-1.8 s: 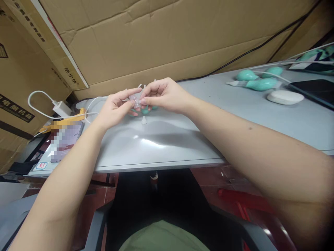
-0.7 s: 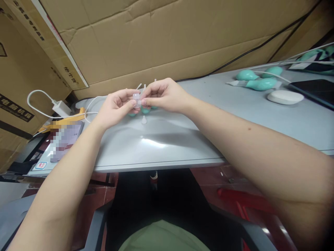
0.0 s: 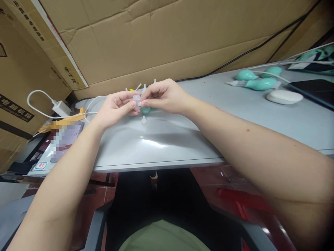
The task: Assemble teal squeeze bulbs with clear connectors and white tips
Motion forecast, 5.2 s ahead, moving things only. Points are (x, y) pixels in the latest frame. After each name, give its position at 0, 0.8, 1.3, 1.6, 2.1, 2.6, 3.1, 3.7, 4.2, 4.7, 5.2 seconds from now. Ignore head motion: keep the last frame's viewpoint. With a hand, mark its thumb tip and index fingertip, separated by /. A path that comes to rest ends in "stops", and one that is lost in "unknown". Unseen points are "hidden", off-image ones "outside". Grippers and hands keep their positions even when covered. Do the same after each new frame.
teal squeeze bulb: hidden hidden hidden hidden hidden hidden hidden hidden (121, 108) (112, 97) (113, 93)
clear connector: (137, 101) (137, 100) (138, 102) (139, 103) (138, 104) (138, 102) (137, 104) (138, 106) (147, 94) (140, 94) (146, 87)
left hand: (142, 101)/(142, 95) (141, 100)/(141, 95) (143, 102)/(143, 97) (145, 104)/(145, 99) (141, 100)/(143, 94) (144, 108)/(138, 107) (142, 106)/(135, 108) (141, 111)/(138, 110) (109, 88)/(108, 87) (117, 90)/(111, 92) (121, 87)/(118, 89)
right hand: (135, 109)/(142, 105) (136, 108)/(143, 106) (136, 109)/(143, 106) (136, 112)/(144, 106) (135, 111)/(133, 103) (135, 107)/(132, 103) (134, 110)/(135, 106) (137, 111)/(142, 109) (141, 98)/(135, 90) (141, 97)/(136, 91) (136, 89)/(142, 84)

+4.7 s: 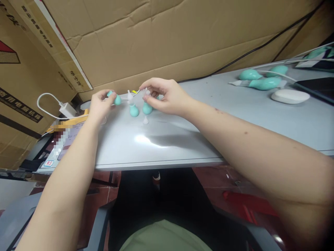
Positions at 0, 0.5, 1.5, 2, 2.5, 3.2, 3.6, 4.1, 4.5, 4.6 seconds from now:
teal squeeze bulb: (115, 99) (116, 95) (131, 108) (134, 109) (134, 108) (134, 108) (135, 109) (120, 101) (126, 107) (126, 108)
clear connector: (142, 96) (148, 89) (142, 100) (143, 103) (142, 102) (143, 103) (144, 105) (131, 92) (136, 103) (136, 104)
left hand: (120, 92)/(115, 94) (124, 89)/(121, 91) (140, 108)/(141, 106) (139, 110)/(138, 110) (138, 109)/(139, 108) (140, 109)/(140, 108) (140, 111)/(139, 109) (134, 98)/(131, 98) (139, 106)/(133, 108) (140, 107)/(134, 111)
right hand: (144, 99)/(138, 93) (138, 91)/(144, 86) (136, 104)/(146, 94) (136, 109)/(147, 99) (134, 109)/(147, 99) (134, 111)/(146, 99) (135, 113)/(147, 102) (136, 111)/(145, 104) (150, 122)/(146, 126) (151, 121)/(146, 125)

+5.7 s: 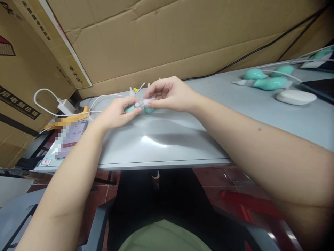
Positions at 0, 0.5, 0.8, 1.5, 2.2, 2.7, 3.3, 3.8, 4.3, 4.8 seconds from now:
teal squeeze bulb: (130, 109) (130, 110) (131, 109) (132, 110) (132, 111) (131, 111) (131, 110) (131, 109) (118, 98) (126, 108)
clear connector: (139, 104) (140, 105) (140, 104) (140, 106) (140, 106) (140, 107) (142, 108) (139, 105) (114, 89) (122, 100)
white cone tip: (147, 102) (147, 102) (146, 101) (146, 104) (147, 105) (145, 106) (146, 108) (144, 103) (110, 81) (120, 93)
left hand: (142, 109)/(137, 112) (143, 110)/(141, 112) (142, 108)/(141, 111) (142, 110)/(140, 113) (141, 111)/(140, 113) (141, 112)/(141, 115) (141, 112)/(137, 116) (141, 107)/(139, 111) (118, 86)/(116, 86) (127, 99)/(125, 96)
right hand: (141, 111)/(145, 101) (140, 112)/(143, 103) (141, 109)/(140, 103) (143, 108)/(141, 107) (146, 109)/(142, 109) (146, 107)/(148, 112) (143, 110)/(151, 115) (140, 106)/(147, 110) (145, 102)/(150, 106) (148, 101)/(151, 105)

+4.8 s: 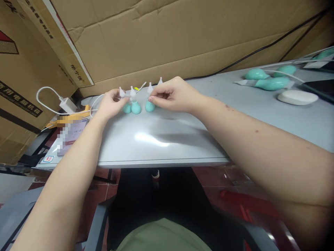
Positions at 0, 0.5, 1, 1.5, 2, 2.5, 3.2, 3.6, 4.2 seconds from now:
teal squeeze bulb: hidden (159, 101) (159, 101) (169, 90) (144, 114) (144, 114) (143, 113) (143, 113) (147, 113)
white cone tip: (160, 82) (160, 82) (160, 82) (182, 62) (153, 92) (157, 88) (158, 88) (160, 85) (157, 90)
clear connector: hidden (159, 91) (159, 91) (175, 73) (147, 102) (149, 99) (148, 98) (149, 98) (151, 101)
left hand: (128, 98)/(126, 95) (86, 70)/(104, 84) (97, 68)/(107, 83) (119, 80)/(117, 76) (150, 107)/(143, 113) (157, 102)/(148, 114) (155, 103)/(148, 113) (155, 109)/(150, 112) (148, 112)/(149, 109)
right hand: (149, 100)/(152, 104) (175, 52)/(184, 70) (155, 88)/(158, 79) (159, 65)/(177, 74) (136, 103)/(146, 100) (145, 97)/(149, 98) (144, 92)/(147, 96) (148, 88)/(150, 94) (141, 102)/(149, 100)

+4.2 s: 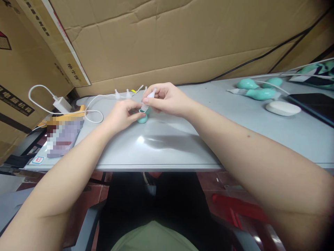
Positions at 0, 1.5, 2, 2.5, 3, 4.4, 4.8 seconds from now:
teal squeeze bulb: (145, 108) (145, 108) (145, 108) (148, 95) (135, 103) (155, 112) (154, 112)
white cone tip: (146, 92) (146, 92) (146, 92) (168, 77) (156, 85) (169, 79) (160, 90)
white cone tip: (151, 95) (147, 128) stops
clear connector: (145, 99) (145, 99) (150, 94) (158, 85) (145, 95) (161, 88) (152, 93)
clear connector: (145, 105) (139, 125) stops
left hand: (143, 115)/(145, 112) (140, 127)/(136, 124) (142, 131)/(138, 122) (143, 105)/(138, 95) (150, 101)/(142, 109) (155, 110)/(155, 105) (161, 96)/(162, 98)
right hand: (136, 105)/(144, 103) (149, 133)/(147, 131) (138, 100)/(147, 91) (145, 80)/(163, 83) (135, 86)/(150, 89) (151, 84)/(166, 83) (145, 97)/(159, 91)

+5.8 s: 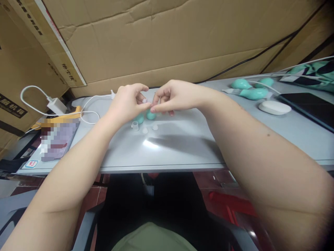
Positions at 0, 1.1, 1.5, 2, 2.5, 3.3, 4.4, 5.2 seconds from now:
teal squeeze bulb: hidden (128, 112) (127, 106) (126, 96) (131, 91) (128, 113) (127, 117) (127, 117)
white cone tip: (125, 95) (125, 95) (131, 93) (146, 81) (151, 82) (144, 90) (133, 97) (125, 125)
clear connector: hidden hidden (124, 98) (136, 89) (138, 87) (134, 99) (124, 102) hidden
clear connector: (148, 102) (151, 120) (151, 120) (151, 120) (151, 120) (151, 120) (151, 120) hidden
left hand: (149, 107)/(149, 93) (127, 104)/(125, 96) (130, 99)/(132, 96) (135, 96)/(135, 88) (134, 94)/(135, 96) (128, 110)/(128, 109) (134, 105)/(123, 111) unknown
right hand: (147, 117)/(155, 113) (138, 102)/(141, 103) (132, 97)/(136, 95) (131, 82)/(143, 88) (124, 71)/(140, 88) (120, 86)/(137, 96) (124, 99)/(127, 102) (126, 125)/(123, 127)

